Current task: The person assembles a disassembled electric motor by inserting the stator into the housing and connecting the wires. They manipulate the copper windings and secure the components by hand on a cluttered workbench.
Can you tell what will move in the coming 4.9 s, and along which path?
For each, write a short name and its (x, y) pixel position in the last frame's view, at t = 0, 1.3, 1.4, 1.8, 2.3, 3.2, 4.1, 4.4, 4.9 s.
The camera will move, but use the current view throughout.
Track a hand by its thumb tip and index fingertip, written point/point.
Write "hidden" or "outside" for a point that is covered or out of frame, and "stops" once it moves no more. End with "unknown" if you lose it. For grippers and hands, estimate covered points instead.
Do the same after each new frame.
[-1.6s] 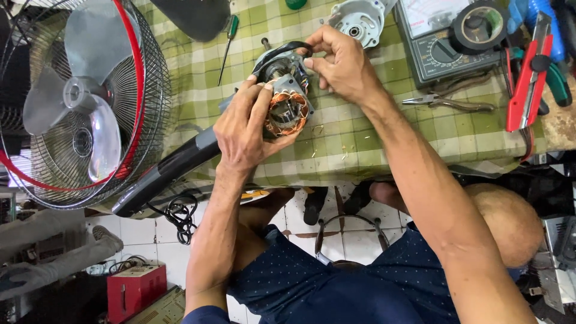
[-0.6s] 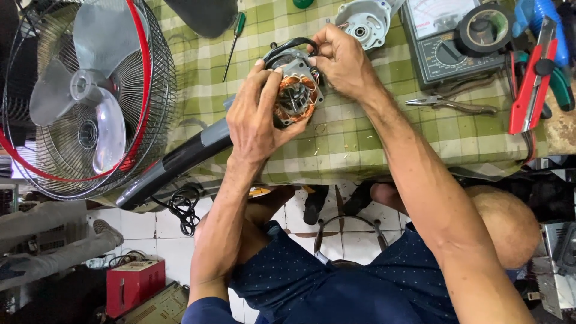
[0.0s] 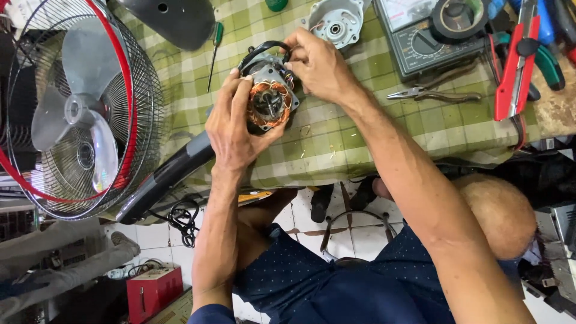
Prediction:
motor stator with copper windings and lead wires: (269, 101) (257, 94) (259, 99) (273, 122) (276, 124) stops
gray motor housing on black fan neck: (265, 67) (260, 62) (261, 64) (269, 84) stops
left hand: (286, 116)/(248, 80) (274, 110)/(237, 69) (276, 118)/(238, 75) (287, 137)/(257, 101) (290, 137)/(262, 103) stops
right hand: (286, 63)/(286, 55) (288, 74)/(269, 51) (291, 80)/(271, 58) (302, 95)/(285, 73) (300, 81)/(304, 72) (296, 98)/(297, 104) (295, 104)/(302, 95) (295, 104)/(302, 97) (290, 97)/(294, 93)

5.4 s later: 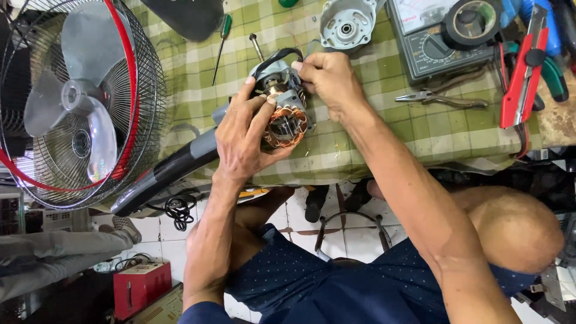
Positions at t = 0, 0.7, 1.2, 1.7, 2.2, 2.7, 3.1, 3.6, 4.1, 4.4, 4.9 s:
motor stator with copper windings and lead wires: (285, 122) (282, 120) (283, 120) (282, 119) (281, 119) (285, 118) (285, 118) (284, 119) (283, 118) (282, 116) (280, 111)
left hand: (299, 137)/(273, 103) (297, 136)/(267, 103) (300, 137)/(263, 105) (296, 131)/(262, 106) (296, 132)/(263, 106) (298, 133)/(269, 107) (298, 131)/(268, 106) (300, 133)/(267, 107) (299, 132)/(266, 106) (297, 127)/(263, 101) (295, 122)/(261, 91)
right hand: (294, 66)/(300, 75) (300, 61)/(309, 69) (295, 65)/(300, 64) (302, 85)/(290, 59) (295, 81)/(298, 66) (297, 79)/(299, 66) (299, 69)/(303, 65) (301, 70)/(299, 68) (305, 80)/(303, 73) (303, 80)/(304, 73) (300, 74)/(299, 66)

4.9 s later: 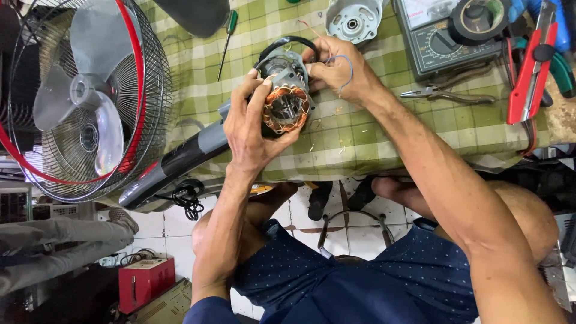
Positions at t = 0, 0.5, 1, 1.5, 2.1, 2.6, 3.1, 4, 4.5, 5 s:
left hand: (300, 116)/(267, 84) (303, 116)/(274, 83) (304, 115)/(277, 82) (304, 116)/(276, 82) (306, 115)/(278, 81) (301, 113)/(268, 78) stops
right hand: (305, 69)/(305, 62) (306, 61)/(315, 67) (304, 66)/(312, 69) (304, 67)/(326, 68) (306, 68)/(310, 70) (303, 68)/(316, 70) (305, 68)/(307, 70) (312, 69)/(314, 62) (317, 66)/(304, 64) (307, 68)/(307, 68)

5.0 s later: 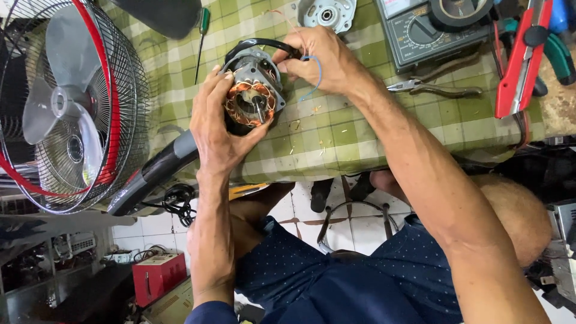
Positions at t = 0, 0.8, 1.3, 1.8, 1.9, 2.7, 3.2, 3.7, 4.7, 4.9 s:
motor stator with copper windings and lead wires: (251, 101) (251, 101) (252, 100) (254, 98) (253, 96) (250, 93) (218, 109) (215, 109) stops
gray motor housing on black fan neck: (253, 63) (254, 64) (256, 65) (256, 63) (255, 62) (250, 60) (257, 112) (251, 114) (251, 106) (251, 105)
left hand: (271, 114)/(231, 79) (269, 115)/(231, 80) (264, 115)/(231, 77) (265, 113)/(230, 75) (264, 112)/(230, 74) (261, 114)/(223, 70) (221, 141)/(211, 87) (210, 138)/(209, 88) (238, 140)/(201, 82) (233, 138)/(197, 82)
right hand: (276, 67)/(277, 66) (277, 63)/(292, 70) (287, 63)/(281, 66) (281, 61)/(277, 63) (277, 60)/(276, 63) (265, 65)/(277, 63) (252, 87)/(264, 83) (243, 85)/(259, 88) (256, 85)/(264, 82) (256, 84)/(265, 80)

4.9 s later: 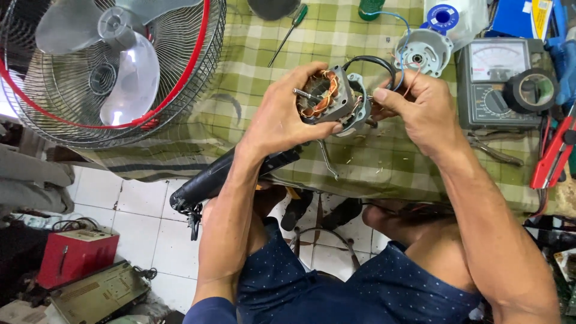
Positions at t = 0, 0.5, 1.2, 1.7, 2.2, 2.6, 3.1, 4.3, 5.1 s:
left hand: (335, 129)/(324, 66) (337, 124)/(320, 64) (334, 122)/(314, 66) stops
right hand: (376, 90)/(380, 90) (380, 100)/(373, 84) (376, 95)/(374, 91) (369, 89)/(375, 87) (372, 95)/(371, 90) (384, 91)/(382, 83) (379, 83)/(374, 84) (386, 120)/(358, 95) (372, 103)/(365, 87)

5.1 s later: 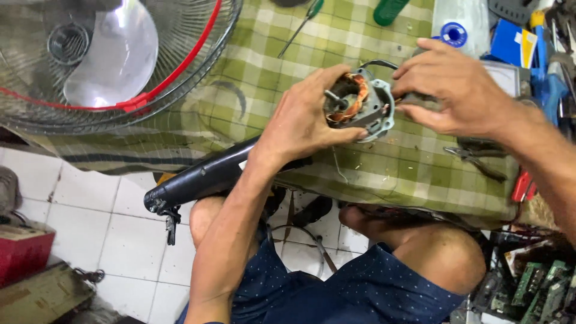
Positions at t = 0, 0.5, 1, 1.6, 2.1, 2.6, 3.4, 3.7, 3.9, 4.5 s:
motor stator with copper windings and lead wires: (353, 99) (360, 98) (361, 98) (362, 101) (362, 107) (364, 108) (361, 109) (364, 110) (365, 110) (369, 111)
gray motor housing on black fan neck: (381, 110) (391, 112) (392, 112) (384, 111) (380, 115) stops
left hand: (360, 133)/(349, 67) (375, 132)/(362, 69) (375, 132)/(360, 69) (379, 132)/(358, 68) (370, 135)/(352, 70) (376, 136)/(356, 78) (371, 141)/(356, 77) (372, 144)/(359, 76) (374, 144)/(362, 77) (374, 148)/(365, 84)
right hand: (399, 112)/(395, 95) (402, 97)/(406, 81) (407, 120)/(401, 106) (381, 140)/(392, 87) (378, 139)/(389, 89) (377, 142)/(389, 89) (370, 149)/(387, 89) stops

